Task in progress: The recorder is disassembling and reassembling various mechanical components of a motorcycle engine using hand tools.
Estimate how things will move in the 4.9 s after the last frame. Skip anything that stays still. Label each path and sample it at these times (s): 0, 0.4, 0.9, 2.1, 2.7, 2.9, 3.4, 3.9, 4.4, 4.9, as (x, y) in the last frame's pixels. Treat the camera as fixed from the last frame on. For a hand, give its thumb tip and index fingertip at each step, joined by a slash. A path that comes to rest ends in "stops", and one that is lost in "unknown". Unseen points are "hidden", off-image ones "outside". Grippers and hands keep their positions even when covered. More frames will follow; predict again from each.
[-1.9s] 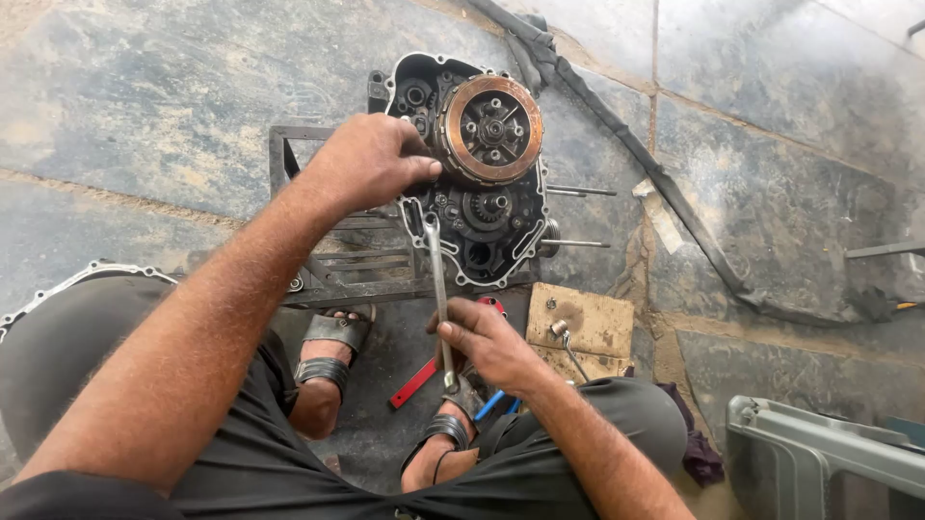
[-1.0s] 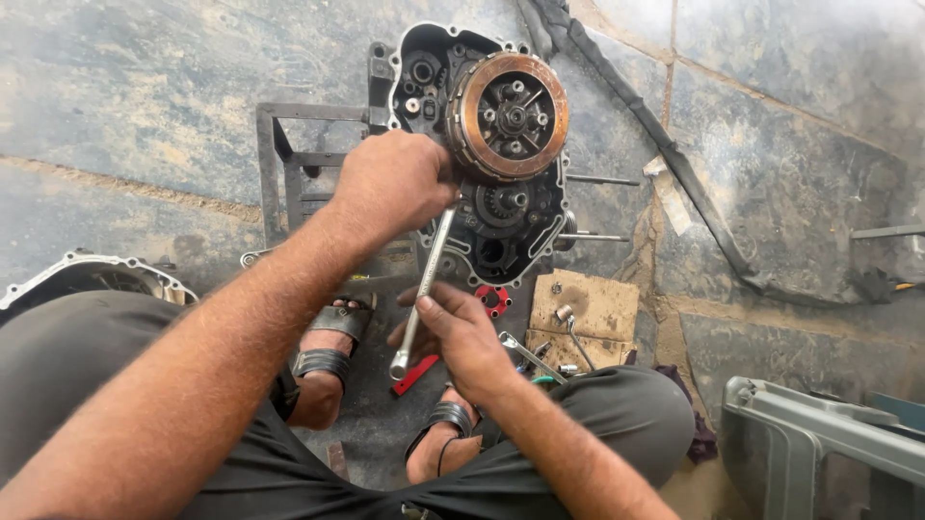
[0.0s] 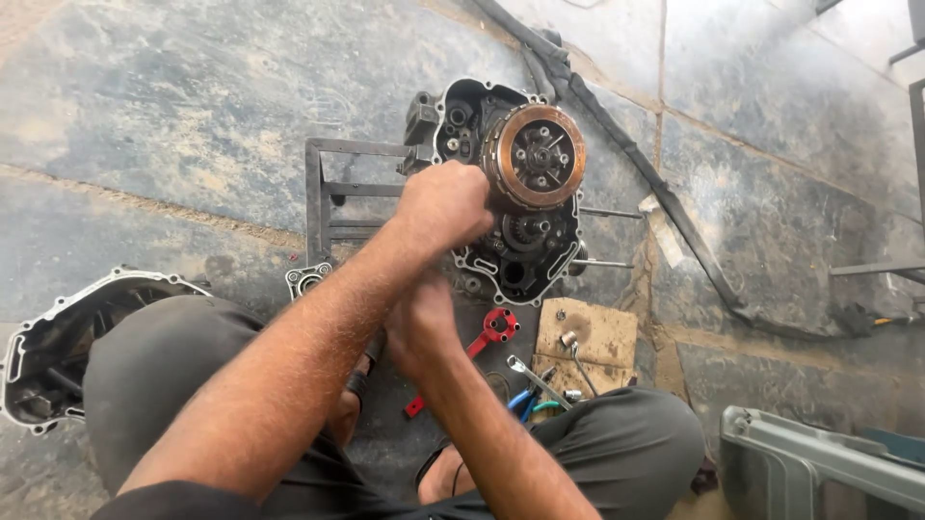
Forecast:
silver ring spanner: (439, 278) (430, 271) hidden (566, 330) (598, 330) (639, 349) (606, 350) (537, 360) (532, 354) (528, 350)
left hand: (476, 215)/(465, 209) (472, 212)/(464, 213) (478, 203)/(466, 206) (545, 220)/(562, 99) (546, 211)/(563, 94) (547, 211)/(565, 94) (558, 201)/(556, 77) (515, 89)/outside (482, 31)/(445, 19) (457, 47)/outside
right hand: (409, 252)/(389, 243) (412, 281)/(393, 271) (391, 246)/(368, 236) (546, 350)/(527, 342) (564, 345)/(549, 341) (594, 346)/(587, 343) (573, 347)/(569, 342) (525, 367)/(529, 369) (517, 362)/(516, 369) (508, 364)/(524, 363)

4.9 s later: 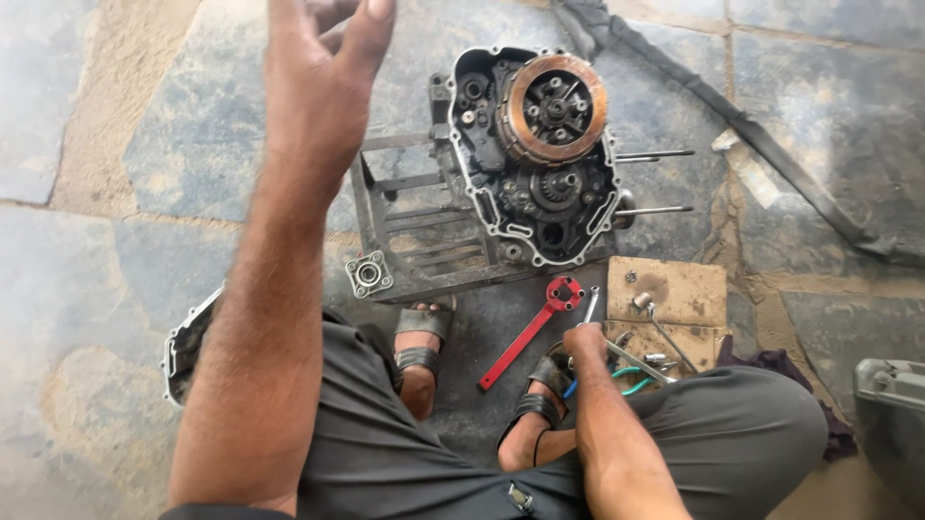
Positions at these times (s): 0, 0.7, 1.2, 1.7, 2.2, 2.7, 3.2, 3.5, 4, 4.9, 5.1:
silver ring spanner: (590, 315) (561, 302) stops
left hand: outside (404, 85)/(359, 64) (408, 65)/(373, 61) (261, 61)/(259, 81) (215, 383)/(197, 388) (287, 325)/(245, 325) (280, 334)/(260, 327) (261, 338)/(241, 332) (262, 334)/(247, 325) (411, 343)/(404, 330) (434, 326)/(428, 314)
right hand: (574, 333)/(592, 331) (618, 268)/(621, 258) (654, 257)/(654, 251) (459, 373)/(459, 355) (496, 362)/(496, 351) (501, 360)/(501, 349) (498, 362)/(508, 359) (496, 360)/(507, 358) (497, 349)/(496, 344) (511, 319)/(505, 321) (503, 327)/(497, 330)

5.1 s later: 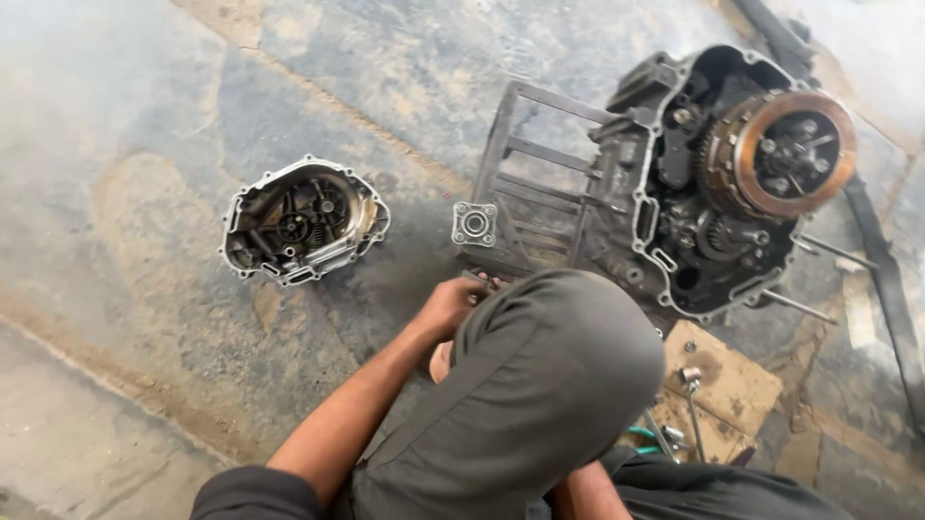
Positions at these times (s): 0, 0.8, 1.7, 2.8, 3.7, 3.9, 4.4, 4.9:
bunch of clutch coil springs: hidden hidden hidden (678, 398) (858, 168) (830, 179) (807, 191) (907, 260)
clutch coil spring: hidden hidden hidden (297, 187) (875, 3) (897, 46) (851, 102) (789, 129)
left hand: (493, 312)/(491, 297) (491, 289)/(490, 272) (316, 231)/(296, 219) (304, 200)/(296, 176) (880, 50)/outside (890, 94)/outside (845, 149)/(890, 66) (790, 168)/(827, 95)
right hand: (545, 344)/(535, 342) (525, 367)/(517, 366) (538, 366)/(532, 365) (718, 391)/(700, 385) (840, 177)/(875, 161) (818, 186)/(867, 165) (821, 189)/(831, 174) outside

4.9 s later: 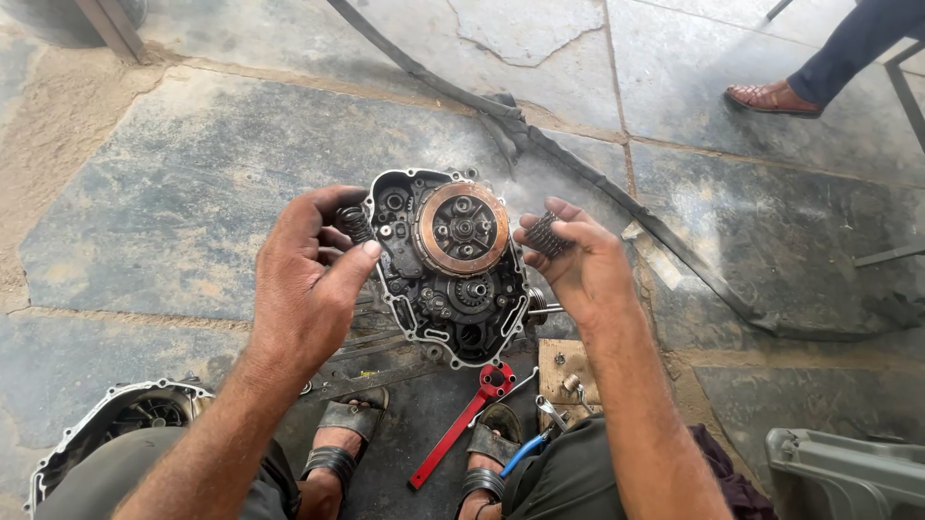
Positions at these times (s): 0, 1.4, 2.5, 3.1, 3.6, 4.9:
bunch of clutch coil springs: (545, 237) (478, 231) (491, 252) (460, 252) (461, 259) (461, 259)
clutch coil spring: (356, 225) (392, 235) (434, 229) stops
left hand: (367, 250)/(357, 198) (409, 256)/(399, 206) (433, 247)/(438, 217) (435, 250)/(434, 209) (420, 224)/(409, 215) (301, 400)/(284, 327)
right hand: (561, 216)/(549, 206) (475, 237)/(483, 214) (483, 258)/(487, 240) (472, 257)/(460, 231) (477, 251)/(478, 237) (530, 234)/(536, 220)

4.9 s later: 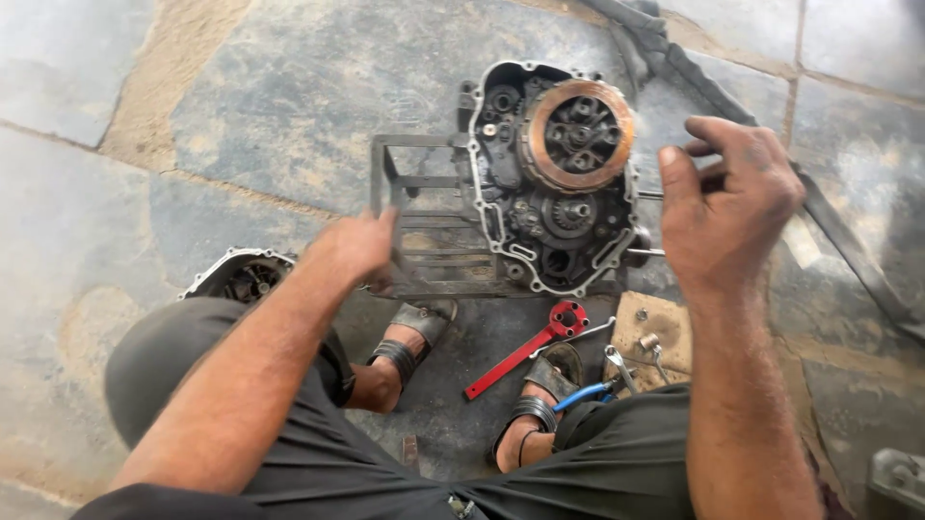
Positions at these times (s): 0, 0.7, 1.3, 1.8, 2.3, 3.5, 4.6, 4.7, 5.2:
square clutch lifter plate with bearing: hidden (366, 273) (363, 262) (572, 118) (574, 106) (554, 108) (557, 124) stops
left hand: (388, 290)/(383, 219) (347, 269)/(357, 248) (339, 275)/(346, 231) (542, 172)/(521, 73) (550, 142)/(537, 51) (538, 147)/(528, 49) (549, 171)/(534, 78) (554, 171)/(530, 81) (514, 161)/(510, 105)
right hand: (675, 153)/(690, 134) (720, 150)/(759, 121) (708, 156)/(755, 118) (703, 149)/(752, 114) (718, 141)/(769, 110) (725, 134)/(785, 102) (725, 138)/(781, 103) (721, 140)/(778, 107) (670, 154)/(693, 123)

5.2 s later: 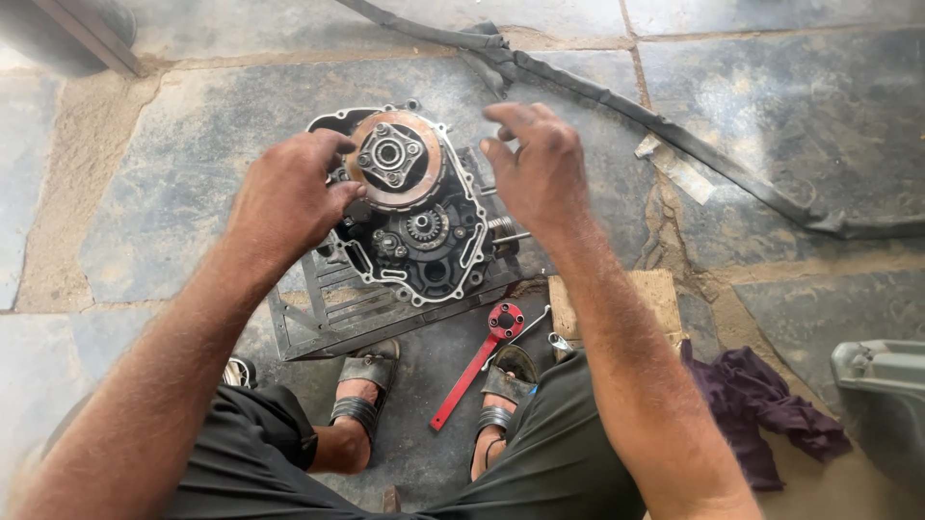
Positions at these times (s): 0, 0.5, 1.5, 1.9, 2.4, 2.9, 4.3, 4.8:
square clutch lifter plate with bearing: (389, 153) (391, 157) (406, 142) (413, 144) (409, 147) (410, 147) (406, 143) (408, 139)
left hand: (363, 195)/(343, 153) (351, 147)/(344, 140) (384, 146)/(374, 136) (383, 152)/(380, 139) (395, 156)/(379, 144) (390, 154)/(383, 141) (395, 114)/(394, 116) (394, 113)/(401, 112)
right hand: (484, 144)/(488, 114) (420, 152)/(413, 143) (431, 132)/(429, 125) (435, 129)/(441, 128) (427, 134)/(442, 131) (430, 134)/(439, 133) (420, 132)/(429, 130) (421, 138)/(426, 126)

